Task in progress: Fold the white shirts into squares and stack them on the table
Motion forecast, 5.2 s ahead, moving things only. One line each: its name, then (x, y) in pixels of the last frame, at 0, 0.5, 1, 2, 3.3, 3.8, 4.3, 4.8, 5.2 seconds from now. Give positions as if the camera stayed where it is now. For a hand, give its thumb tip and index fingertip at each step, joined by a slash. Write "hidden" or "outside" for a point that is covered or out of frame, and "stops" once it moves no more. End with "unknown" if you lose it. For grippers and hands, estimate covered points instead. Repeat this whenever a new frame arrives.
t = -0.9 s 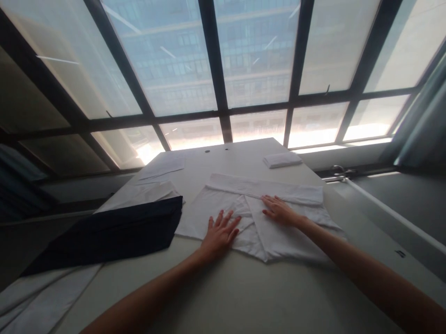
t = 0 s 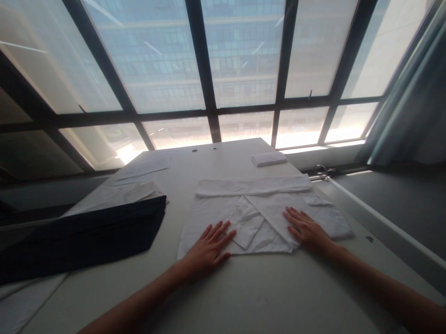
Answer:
white shirt: (259, 215) (260, 216) (259, 216) (255, 199) (258, 199) (261, 199) (257, 199) stops
left hand: (230, 254)/(236, 232) (194, 261)/(208, 244) (183, 250)/(195, 246) (200, 196)/(195, 204) (248, 209)/(248, 198) (202, 210)/(197, 200) (197, 200)/(195, 196) (196, 201)/(193, 202) (222, 200)/(224, 191)
right hand: (289, 227)/(283, 213) (317, 242)/(306, 222) (343, 232)/(329, 224) (313, 188)/(315, 189) (255, 206)/(254, 196) (282, 205)/(282, 195) (274, 192)/(274, 190) (268, 189)/(268, 191) (267, 190)/(269, 187)

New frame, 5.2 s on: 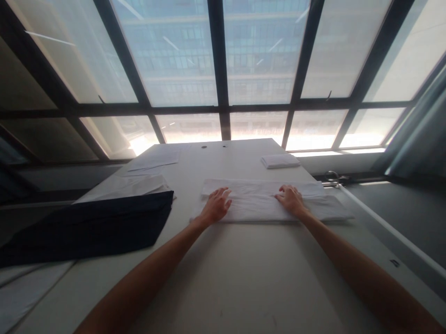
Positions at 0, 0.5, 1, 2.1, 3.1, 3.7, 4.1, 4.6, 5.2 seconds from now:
left hand: (229, 201)/(231, 192) (244, 206)/(246, 196) (222, 196)/(219, 195) (208, 198)/(203, 199) (232, 215)/(231, 202) (236, 210)/(235, 196) (266, 200)/(269, 193) (266, 203)/(269, 203) (276, 210)/(276, 198)
right hand: (276, 194)/(278, 192) (310, 196)/(311, 189) (333, 195)/(332, 201) (321, 198)/(324, 195) (257, 228)/(250, 213) (268, 206)/(265, 196) (276, 199)/(274, 190) (277, 201)/(274, 200) (276, 200)/(275, 190)

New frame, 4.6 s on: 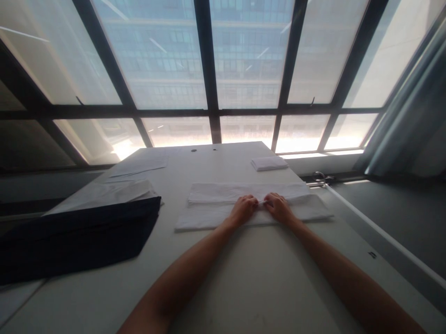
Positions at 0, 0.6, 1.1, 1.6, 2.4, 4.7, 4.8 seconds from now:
white shirt: (252, 205) (250, 205) (250, 205) (250, 206) (251, 208) (234, 208) (235, 208)
left hand: (256, 205)/(259, 205) (266, 212)/(266, 200) unknown
right hand: (267, 203)/(264, 202) (266, 202)/(265, 192) (302, 193)/(303, 189) (306, 194)/(310, 198) (308, 193)/(302, 192) (262, 229)/(255, 211) (263, 228)/(255, 211)

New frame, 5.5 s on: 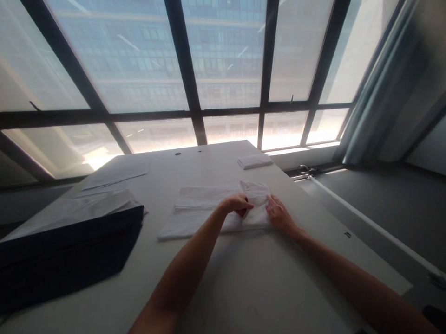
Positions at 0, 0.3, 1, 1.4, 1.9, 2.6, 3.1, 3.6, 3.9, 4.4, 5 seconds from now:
left hand: (256, 208)/(251, 209) (251, 201)/(250, 198) (263, 207)/(259, 194) (253, 200)/(252, 192) (248, 191)/(249, 189) (244, 186)/(243, 186) (258, 192)/(259, 186) (230, 190)/(230, 182) (202, 208)/(200, 199) (180, 211)/(177, 205) (183, 208)/(181, 205)
right hand: (267, 205)/(266, 195) (263, 211)/(263, 199) (262, 190)/(262, 184) (255, 194)/(252, 188) (251, 221)/(251, 204) stops

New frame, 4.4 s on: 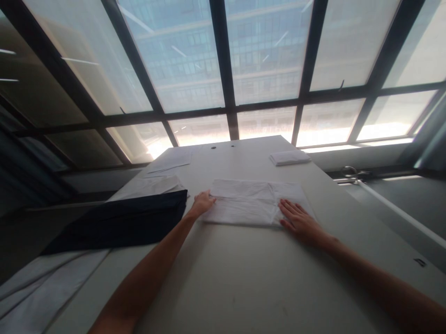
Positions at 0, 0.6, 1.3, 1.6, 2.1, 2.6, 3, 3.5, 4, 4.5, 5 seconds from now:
white shirt: (254, 202) (253, 202) (273, 202) stops
left hand: (215, 198)/(212, 192) (217, 195)/(215, 192) (262, 201)/(263, 195) (266, 206)/(264, 199) (261, 198)/(261, 190) (263, 220)/(267, 205) (262, 208)/(266, 201) (255, 192)/(254, 184) (252, 189)/(254, 181) (262, 187)/(261, 179) (267, 194)/(266, 186)
right hand: (281, 221)/(277, 204) (281, 220)/(277, 203) (281, 220)/(276, 203) (281, 220)/(277, 204) (281, 219)/(276, 203) (280, 219)/(276, 204) (280, 219)/(276, 203) (272, 211)/(268, 201) (232, 239)/(232, 214) (231, 241)/(231, 215) (234, 258)/(225, 246)

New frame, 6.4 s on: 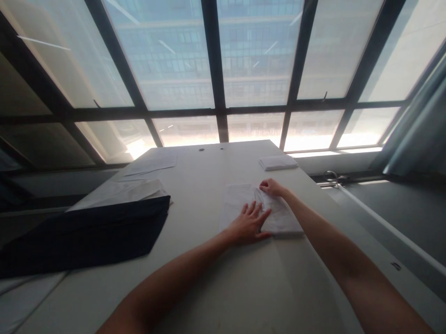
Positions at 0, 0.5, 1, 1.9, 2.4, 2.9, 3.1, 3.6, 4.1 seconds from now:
right hand: (261, 188)/(260, 189) (262, 184)/(263, 188) (264, 188)/(262, 184) (273, 227)/(264, 205) (269, 221)/(268, 203) (267, 225)/(267, 204) (267, 225)/(267, 204) (267, 226)/(265, 205) (265, 225)/(261, 214)

